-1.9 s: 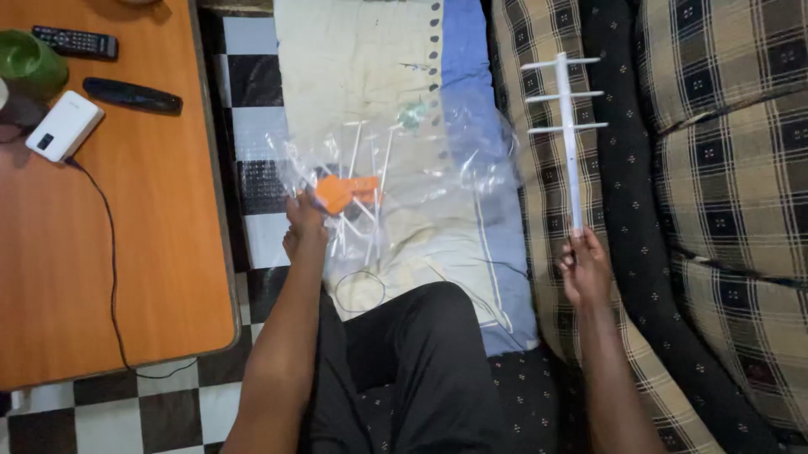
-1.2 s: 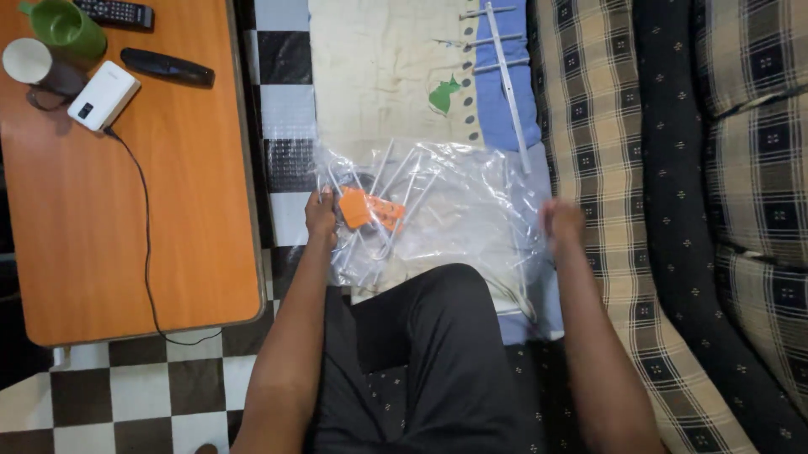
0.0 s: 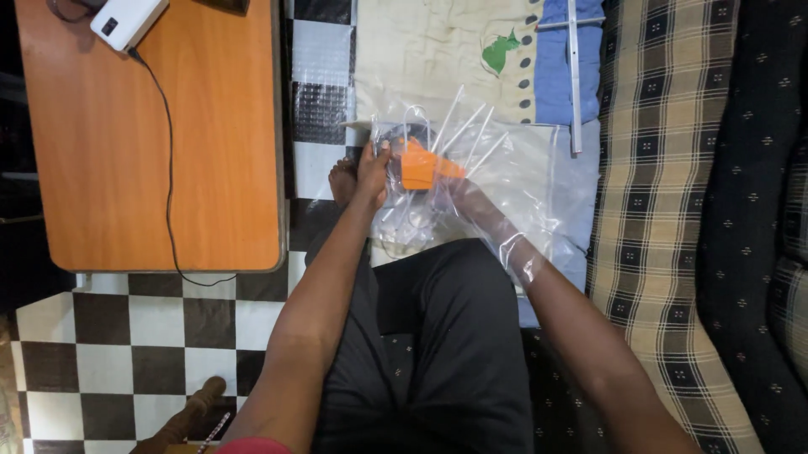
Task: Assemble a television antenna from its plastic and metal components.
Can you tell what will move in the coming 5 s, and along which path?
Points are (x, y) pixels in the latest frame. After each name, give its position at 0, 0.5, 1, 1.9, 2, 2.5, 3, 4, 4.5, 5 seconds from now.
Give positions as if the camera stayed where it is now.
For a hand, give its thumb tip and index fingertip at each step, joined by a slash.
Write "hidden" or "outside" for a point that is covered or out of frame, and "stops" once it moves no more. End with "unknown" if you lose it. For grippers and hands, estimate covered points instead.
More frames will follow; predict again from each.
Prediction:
clear plastic bag: (473, 183) (481, 175) (470, 178) (484, 178) (486, 175) (483, 171) (497, 161) (476, 160) (465, 155) (453, 164)
orange box with metal loop: (418, 166) (464, 166) (689, 191) (503, 47) stops
orange reflector bracket with two rods: (448, 169) (427, 156) (423, 160) (432, 157) (430, 154) (439, 152) (458, 147) (556, 149) (685, 133) (599, 51)
orange reflector bracket with two rods: hidden hidden (431, 174) (438, 177) (439, 174) (442, 162) (466, 161) (549, 155) (668, 136) (580, 52)
left hand: (388, 143)/(389, 139) (388, 143)/(390, 143) (374, 145)/(375, 145) (386, 142)/(385, 142) (390, 141)/(388, 142) (389, 147)/(386, 137) (384, 138)/(391, 136) (350, 145)/(361, 151) (359, 140)/(356, 145) (380, 151)/(366, 142)
right hand: (441, 177)/(432, 188) (493, 186)/(488, 188) (704, 222)/(697, 214) (642, 146)/(633, 148) (589, 182)/(577, 183) (458, 185)/(449, 179) (485, 164)/(468, 157) (522, 205)/(528, 183) (645, 168)/(658, 149) (582, 69)/(583, 58)

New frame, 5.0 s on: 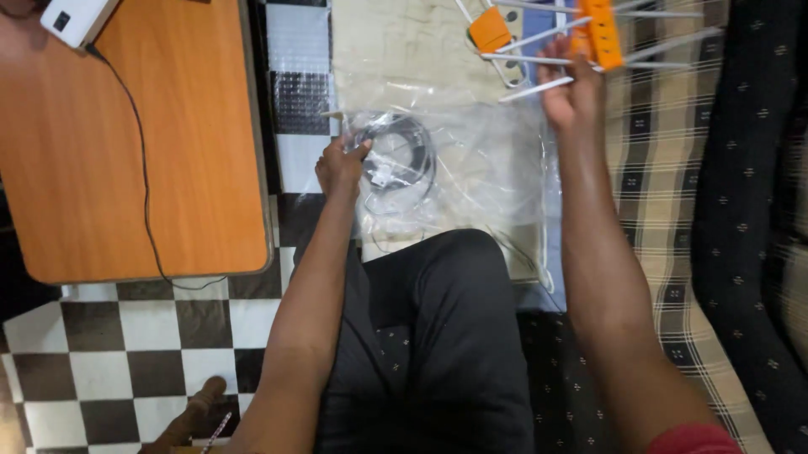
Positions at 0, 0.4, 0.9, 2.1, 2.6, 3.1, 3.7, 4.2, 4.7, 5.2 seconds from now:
clear plastic bag: (448, 158) (445, 154) (451, 161) (470, 154) (466, 154) (480, 156) stops
orange reflector bracket with two rods: (603, 32) (554, 15) (570, 6) stops
orange reflector bracket with two rods: (582, 32) (524, 27) (538, 19) stops
coiled black cable: (395, 151) (400, 152) (398, 151) (476, 160) (601, 173) (684, 148) (599, 110) (613, 94) (630, 107) (539, 31)
small metal clamp plate: (380, 175) (381, 173) hidden hidden (574, 162) (663, 129) (606, 105) (644, 102) (437, 30) (380, 10)
metal U-bolt: hidden hidden hidden (386, 193) (397, 191) (404, 190) (404, 190) hidden hidden hidden
left hand: (370, 143)/(355, 133) (376, 142)/(364, 135) (368, 144)/(354, 143) (365, 134)/(371, 140) (366, 138)/(358, 140) (497, 143)/(475, 94) (523, 86)/(526, 79) (515, 131)/(504, 114) (413, 32)/(406, 18) (393, 75)/(395, 67)
right hand: (581, 48)/(583, 34) (567, 29)/(547, 36) (525, 186)/(507, 183) (485, 166)/(491, 166) (602, 190)/(610, 182) (691, 179)/(677, 170) (614, 135)/(601, 132) (622, 124)/(628, 118) (641, 137)/(632, 130) (558, 51)/(540, 44)

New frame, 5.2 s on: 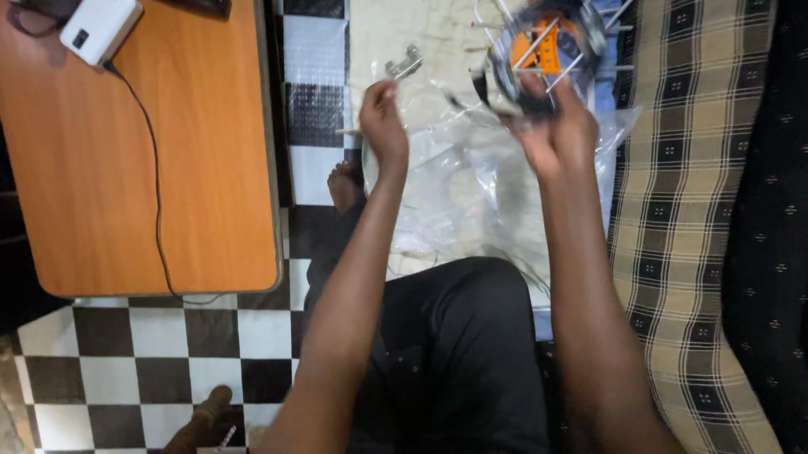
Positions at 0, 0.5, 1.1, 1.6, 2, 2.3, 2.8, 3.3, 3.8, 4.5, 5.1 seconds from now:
clear plastic bag: (480, 177) (459, 145) (471, 179) (456, 171) (457, 172) (457, 172) (464, 169) (465, 178) (471, 178) (456, 172) (458, 171)
metal U-bolt: hidden hidden (399, 200) (395, 200) (409, 188) (420, 178) (441, 160) (437, 165) (473, 152) hidden hidden
left hand: (396, 94)/(398, 86) (351, 151)/(350, 163) (365, 165)/(376, 185) (372, 175)/(383, 183) (364, 174)/(377, 177) (365, 172)/(380, 173) (365, 172)/(381, 172) (389, 174)/(391, 174) (405, 190)/(403, 180) (396, 193)/(398, 181) (391, 190)/(391, 183)

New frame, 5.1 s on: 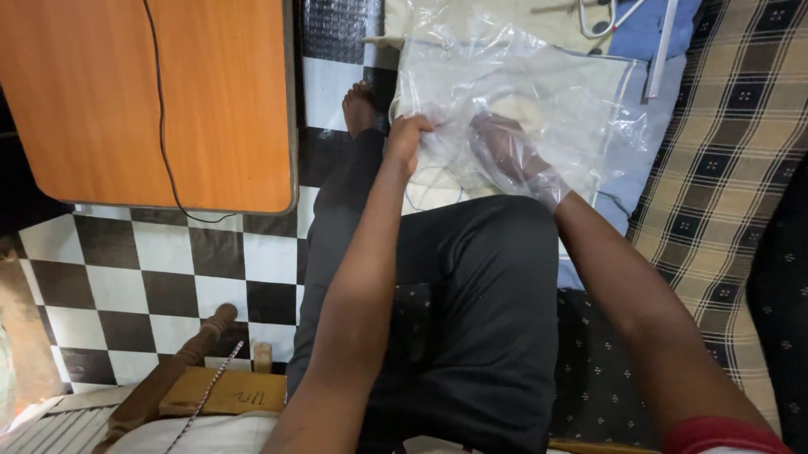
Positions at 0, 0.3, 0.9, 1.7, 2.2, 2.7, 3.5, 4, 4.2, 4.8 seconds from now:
clear plastic bag: (511, 107) (510, 108) (522, 101) (493, 79) (561, 58) (242, 3) (194, 45) (227, 68) stops
metal antenna boom with three crossbars: (663, 45) (663, 45) (663, 45) (663, 45) (663, 45) (663, 45) outside outside outside (548, 198)
metal U-bolt: hidden hidden hidden (547, 73) (601, 198) (599, 121) (593, 103) stops
left hand: (428, 127)/(428, 120) (430, 127)/(434, 117) (430, 122)/(435, 115) (412, 92)/(414, 85) (508, 3)/outside (233, 112)/(221, 86) (174, 152)/(179, 147) (246, 165)/(223, 157) (321, 175)/(306, 163) (591, 297)/(630, 274)
right hand: (479, 140)/(473, 131) (461, 137)/(462, 129) (475, 52)/(471, 50) (557, 52)/(548, 58) (624, 155)/(620, 166) (587, 99)/(578, 109) (639, 68)/(675, 48) (745, 98)/(761, 104) (759, 158)/(755, 168) (602, 270)/(609, 258)

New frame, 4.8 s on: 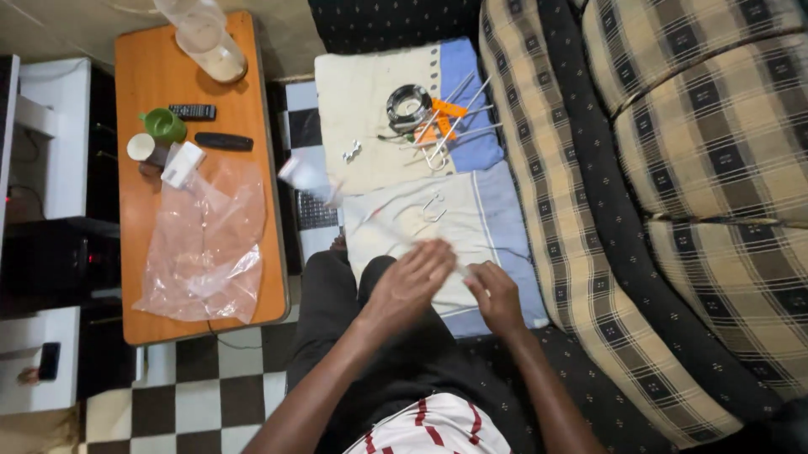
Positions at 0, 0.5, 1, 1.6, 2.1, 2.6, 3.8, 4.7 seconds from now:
metal antenna boom with three crossbars: (385, 227) (337, 214) (320, 177) (352, 156) (386, 180) (392, 182) (393, 181) (385, 173)
orange reflector bracket with two rods: (449, 108) (449, 108) (487, 103) (513, 107) (490, 147) (486, 142) (558, 129) (537, 185)
left hand: (433, 278)/(445, 254) (374, 209)/(360, 212) (331, 189)/(329, 178) (367, 149)/(360, 123) (378, 149)/(386, 111) (366, 147)/(360, 120) (331, 152)/(318, 146) (313, 152)/(306, 150)
right hand: (467, 278)/(472, 270) (471, 164)/(473, 157) (504, 102)/(502, 102) (541, 137)/(533, 131) (532, 164)/(518, 152) (542, 173)/(518, 160) (607, 165)/(582, 154) (586, 197)/(576, 187)

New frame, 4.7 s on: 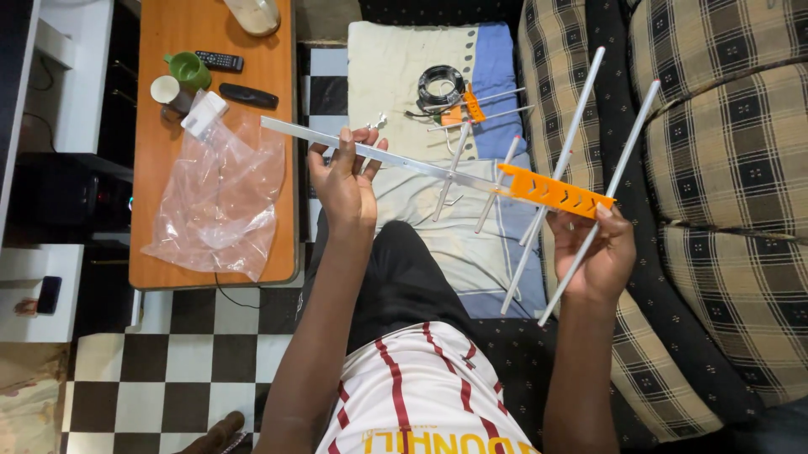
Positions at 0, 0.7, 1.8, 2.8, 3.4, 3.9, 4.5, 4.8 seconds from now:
metal antenna boom with three crossbars: (410, 164) (425, 152) (436, 160) (472, 176) (475, 176) (479, 175) (385, 185) (350, 178)
orange reflector bracket with two rods: (558, 194) (595, 222) (553, 187) (475, 176) (483, 171) (478, 166) (580, 157) (532, 215)
left hand: (344, 133)/(335, 131) (352, 135)/(348, 118) (387, 150)/(395, 150) (373, 158)/(433, 157) (401, 152)/(430, 148) (404, 152)/(430, 150) (326, 177)/(339, 180) (295, 165)/(309, 172)
right hand: (605, 213)/(595, 202) (637, 231)/(629, 222) (596, 220)/(598, 203) (514, 191)/(504, 184) (527, 182)/(518, 176) (529, 179)/(518, 168) (607, 186)/(598, 182) (558, 217)/(555, 220)

